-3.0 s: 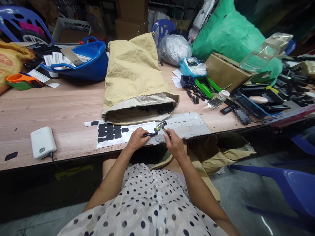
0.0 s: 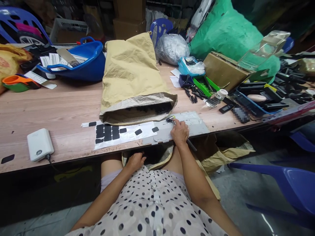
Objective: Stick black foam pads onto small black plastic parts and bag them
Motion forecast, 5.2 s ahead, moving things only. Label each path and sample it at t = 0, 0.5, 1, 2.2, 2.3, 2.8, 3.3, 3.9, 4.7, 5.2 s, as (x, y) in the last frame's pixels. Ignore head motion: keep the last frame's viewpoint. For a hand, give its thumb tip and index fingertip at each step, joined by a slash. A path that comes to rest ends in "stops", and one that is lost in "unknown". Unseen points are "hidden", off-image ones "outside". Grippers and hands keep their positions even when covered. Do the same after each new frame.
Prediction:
small hammer with black handle: (173, 121) (172, 121) (172, 121) (161, 132) (157, 136) (156, 136) (161, 133) (168, 124) stops
left hand: (144, 157)/(144, 159) (155, 124)/(153, 124) (146, 114)/(144, 113) (148, 137)/(149, 135) (147, 137)/(149, 135) (148, 137)/(149, 135) (147, 137)/(149, 135) (148, 134)/(149, 135) (144, 160)/(144, 162) (143, 109)/(143, 111)
right hand: (175, 126)/(172, 120) (175, 126)/(173, 120) (174, 126)/(173, 120) (163, 135)/(158, 129) (159, 138)/(154, 132) (159, 138)/(153, 132) (164, 135)/(159, 129) (171, 129)/(168, 123) stops

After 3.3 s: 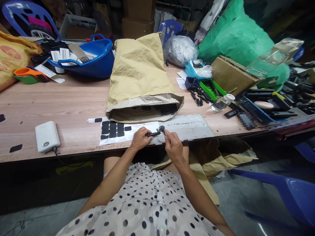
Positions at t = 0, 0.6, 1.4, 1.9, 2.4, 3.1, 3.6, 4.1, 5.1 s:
small hammer with black handle: (164, 133) (171, 125) (171, 124) (170, 125) (170, 126) (170, 124) (160, 134) (161, 133) (175, 123)
left hand: (150, 137)/(152, 135) (151, 134)/(152, 135) (145, 160)/(145, 161) (148, 109)/(147, 111) (147, 114)/(145, 115) (151, 134)/(151, 132) stops
right hand: (167, 136)/(162, 130) (174, 131)/(171, 124) (173, 129)/(172, 124) (172, 130)/(171, 124) (171, 130)/(171, 124) (173, 129)/(171, 124) (162, 137)/(157, 130) (164, 137)/(159, 129) (178, 129)/(175, 123)

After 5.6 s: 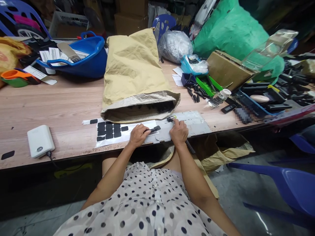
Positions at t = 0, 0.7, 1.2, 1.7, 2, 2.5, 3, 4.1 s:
small hammer with black handle: (174, 121) (173, 120) (172, 120) (172, 121) (172, 120) (172, 121) (156, 133) (174, 122)
left hand: (149, 130)/(150, 131) (140, 156)/(144, 155) (150, 119)/(149, 121) unknown
right hand: (174, 125)/(173, 120) (174, 125)/(173, 120) (173, 125)/(173, 120) (173, 125)/(172, 119) (173, 125)/(172, 119) (173, 126)/(170, 119) (158, 135)/(152, 129) (176, 126)/(173, 120)

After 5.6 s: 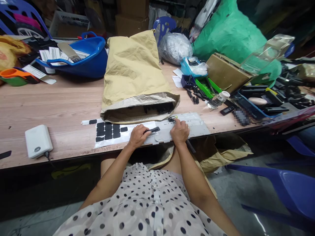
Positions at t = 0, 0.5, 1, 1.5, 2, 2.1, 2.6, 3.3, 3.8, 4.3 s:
small hammer with black handle: (175, 121) (175, 121) (174, 121) (173, 121) (173, 121) (173, 121) (157, 134) (157, 133) (170, 123) (169, 122)
right hand: (176, 125)/(175, 120) (175, 125)/(174, 120) (174, 125)/(174, 120) (174, 125)/(173, 120) (174, 125)/(173, 120) (174, 125)/(173, 120) (159, 135)/(154, 129) (160, 135)/(155, 129) (173, 127)/(169, 122) (171, 126)/(169, 121)

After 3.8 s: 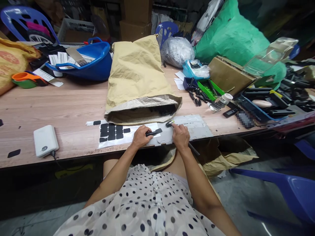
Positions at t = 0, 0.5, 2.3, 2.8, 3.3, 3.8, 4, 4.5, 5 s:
small hammer with black handle: (172, 125) (171, 124) (170, 123) (169, 123) (171, 124) (157, 132) (155, 134) (164, 129) (168, 125)
black plastic clip: hidden hidden hidden (141, 117) (152, 132) (149, 132) (148, 132) (152, 132) (152, 133)
right hand: (175, 129)/(171, 124) (174, 128)/(171, 123) (173, 128)/(171, 123) (173, 127)/(170, 122) (173, 127)/(170, 122) (158, 134)/(153, 129) (158, 135)/(153, 130) (166, 132)/(162, 126) (172, 128)/(168, 123)

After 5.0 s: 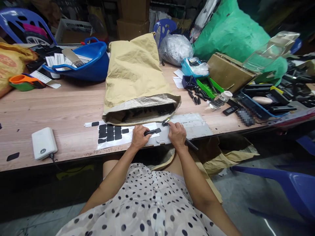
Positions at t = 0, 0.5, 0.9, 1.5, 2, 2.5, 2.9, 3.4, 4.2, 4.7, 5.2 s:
small hammer with black handle: (168, 124) (168, 124) (167, 124) (166, 124) (168, 124) (156, 131) (155, 132) (162, 126) (172, 122) stops
black plastic clip: (151, 132) (159, 152) hidden hidden hidden hidden hidden hidden hidden hidden hidden
black plastic clip: hidden hidden hidden hidden (150, 129) (148, 130) (148, 130) (151, 130) (151, 129) (160, 149) hidden
left hand: (149, 134)/(149, 133) (155, 152)/(156, 152) (148, 158)/(147, 159) (127, 120)/(126, 120) (148, 131)/(148, 129) (148, 131)/(148, 130) (148, 131)/(148, 131) (148, 132)/(149, 131) (148, 130)/(149, 130) (155, 149)/(157, 148) (152, 158)/(152, 159)
right hand: (172, 127)/(168, 123) (169, 127)/(168, 123) (169, 127)/(168, 123) (169, 127)/(167, 123) (169, 126)/(167, 123) (158, 132)/(153, 127) (156, 133)/(151, 127) (164, 129)/(159, 123) (174, 125)/(172, 121) stops

